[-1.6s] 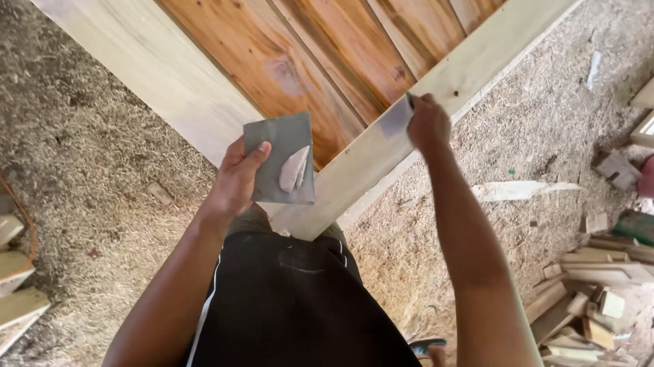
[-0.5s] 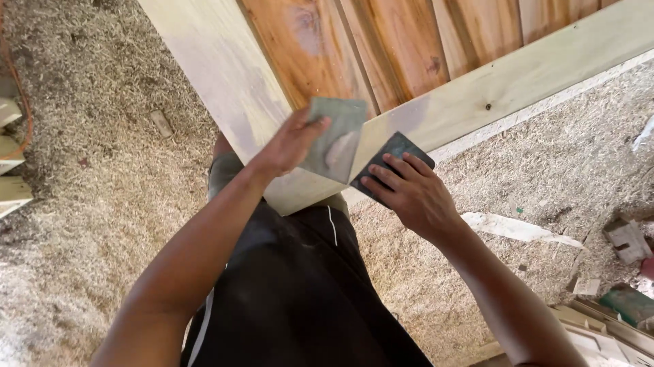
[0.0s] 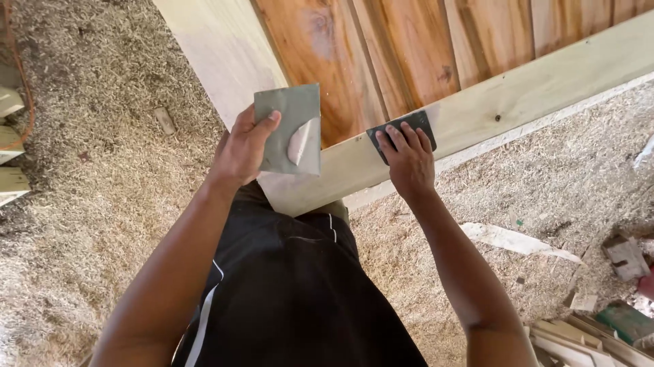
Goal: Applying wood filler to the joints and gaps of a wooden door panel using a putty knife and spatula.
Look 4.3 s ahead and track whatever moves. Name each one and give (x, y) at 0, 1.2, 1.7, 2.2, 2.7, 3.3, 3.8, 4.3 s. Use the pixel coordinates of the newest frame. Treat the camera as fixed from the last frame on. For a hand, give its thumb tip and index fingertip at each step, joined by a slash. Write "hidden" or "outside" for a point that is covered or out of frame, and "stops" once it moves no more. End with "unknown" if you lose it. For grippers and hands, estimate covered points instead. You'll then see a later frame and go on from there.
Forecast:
large gray metal spatula plate with filler: (289, 128) (228, 106) (219, 117) (230, 115) (258, 106) (306, 90) (280, 92) (266, 91)
small dark rectangular putty scraper: (402, 137) (375, 151) (441, 121) (382, 163) (496, 148) (436, 151) (522, 86) (500, 136)
left hand: (275, 114)/(284, 104) (209, 99)/(218, 84) (195, 105)/(204, 95) (207, 105)/(210, 91) (234, 92)/(239, 79) (284, 77)/(289, 65) (261, 78)/(270, 63) (244, 80)/(249, 62)
right hand: (390, 146)/(379, 131) (368, 163)/(355, 145) (442, 133)/(440, 116) (400, 176)/(381, 157) (496, 157)/(484, 138) (442, 158)/(439, 140) (515, 101)/(495, 87) (502, 153)/(487, 129)

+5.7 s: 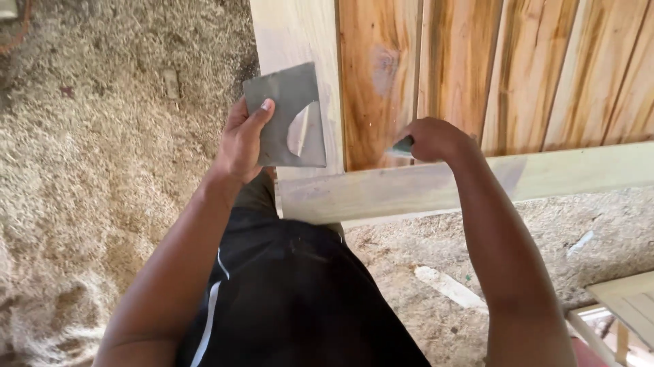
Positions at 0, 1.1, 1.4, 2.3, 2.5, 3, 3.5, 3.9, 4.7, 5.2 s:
large gray metal spatula plate with filler: (286, 116) outside outside outside outside hidden hidden hidden outside outside
small dark rectangular putty scraper: (404, 148) (392, 95) (393, 65) outside outside outside outside outside outside outside
left hand: (269, 100)/(280, 92) outside outside outside outside unknown
right hand: (419, 148)/(399, 144) (382, 96)/(395, 77) (388, 78)/(405, 65) outside outside outside outside outside outside outside

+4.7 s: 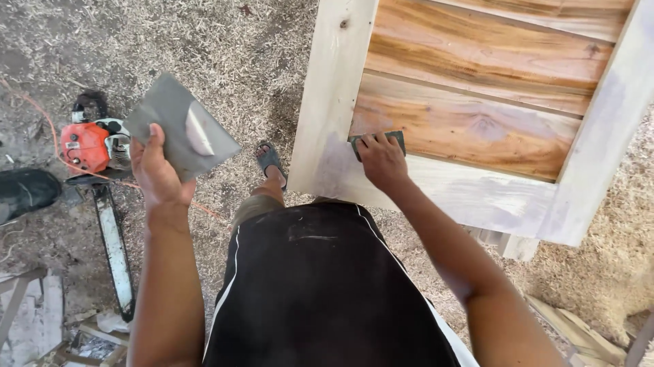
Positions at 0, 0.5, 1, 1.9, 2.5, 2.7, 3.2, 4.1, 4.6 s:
large gray metal spatula plate with filler: (180, 127) (127, 123) (25, 74) outside outside outside outside outside outside
small dark rectangular putty scraper: (377, 145) (398, 141) (373, 107) (424, 52) (442, 76) (468, 62) (374, 64) (463, 77) outside
left hand: (152, 127)/(152, 109) (99, 126)/(99, 107) outside outside outside outside outside outside outside
right hand: (367, 155)/(362, 147) (391, 149)/(383, 132) (370, 114)/(380, 118) (415, 57)/(406, 46) (426, 80)/(430, 62) (462, 69)/(465, 55) (384, 75)/(378, 59) (465, 80)/(469, 83) outside

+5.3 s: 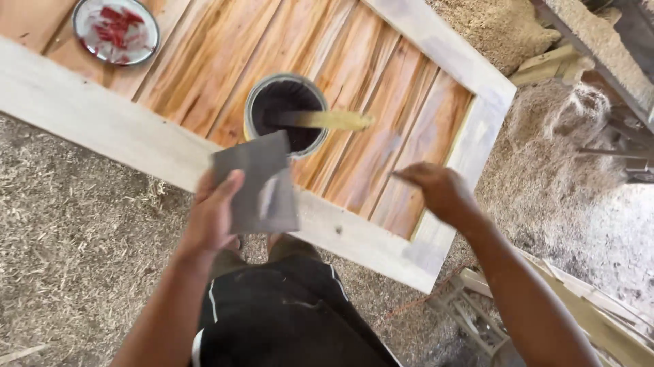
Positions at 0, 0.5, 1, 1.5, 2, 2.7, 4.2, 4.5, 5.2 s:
large gray metal spatula plate with filler: (254, 183) (140, 238) (165, 216) (209, 210) (325, 203) (335, 205) hidden (147, 223) (66, 257)
small dark rectangular putty scraper: (405, 178) (424, 58) (413, 73) (377, 142) (439, 253) (433, 251) (401, 55) (384, 88) (381, 92)
left hand: (236, 172)/(245, 157) (114, 232)/(125, 219) (134, 213)/(150, 198) (182, 206)/(186, 191) (304, 186)/(316, 172) (316, 196)/(327, 172) unknown
right hand: (411, 177)/(394, 177) (433, 63)/(422, 54) (422, 77)/(411, 71) (387, 150)/(375, 141) (448, 267)/(463, 250) (448, 270)/(420, 254) (412, 66)/(397, 57) (397, 99)/(384, 88) (396, 133)/(380, 129)

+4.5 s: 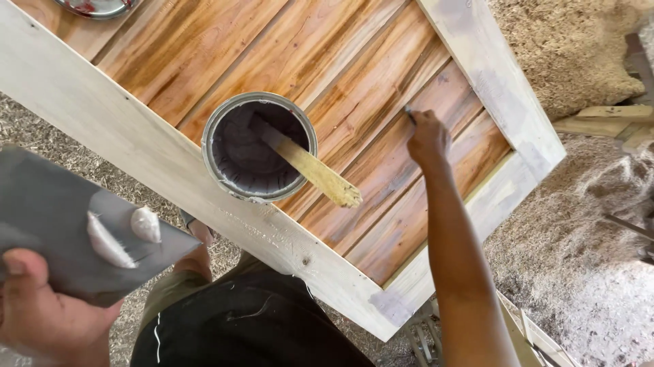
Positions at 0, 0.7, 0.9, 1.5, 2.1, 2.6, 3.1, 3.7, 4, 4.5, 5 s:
large gray metal spatula plate with filler: (74, 226) outside outside outside outside outside outside outside outside outside outside
small dark rectangular putty scraper: (412, 115) (406, 121) (404, 122) (398, 128) (343, 181) (284, 225) (264, 218) (298, 234) (225, 210) (315, 267) (321, 270)
left hand: outside/(3, 281) outside outside outside outside outside outside outside outside outside outside
right hand: (421, 133)/(412, 115) (405, 178)/(389, 166) (400, 169)/(386, 159) (367, 155)/(370, 153) (366, 178)/(334, 184) (293, 234)/(280, 217) (263, 236)/(266, 216) (287, 241)/(296, 230) (222, 225)/(226, 210) (306, 270)/(310, 250) (314, 277)/(317, 262)

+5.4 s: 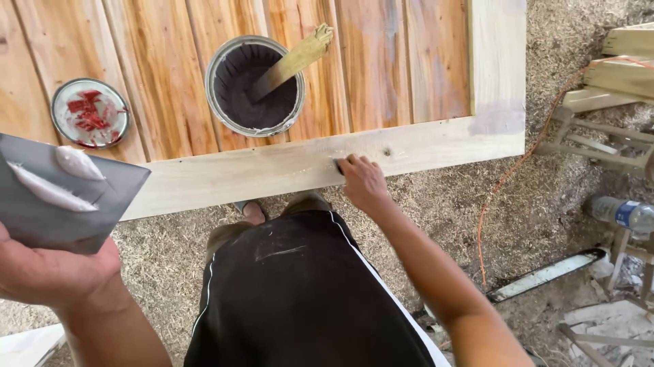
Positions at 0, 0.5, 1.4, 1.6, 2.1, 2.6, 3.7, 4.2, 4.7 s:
large gray metal spatula plate with filler: (53, 194) (70, 189) (114, 158) (124, 157) (298, 150) (319, 161) (154, 186) outside outside
small dark rectangular putty scraper: (340, 166) (393, 172) (404, 170) (410, 149) (405, 157) (448, 154) (405, 147) (253, 164) (242, 172)
left hand: outside/(22, 194) (17, 218)/(7, 193) (77, 192)/(52, 176) (93, 184)/(73, 162) (271, 142)/(273, 117) (305, 147)/(312, 127) (122, 195)/(114, 172) outside outside
right hand: (350, 176)/(340, 163) (395, 173)/(384, 153) (399, 175)/(391, 161) (407, 159)/(400, 149) (406, 164)/(388, 148) (437, 180)/(415, 171) (416, 146)/(398, 142) (245, 172)/(235, 156) (241, 180)/(226, 163)

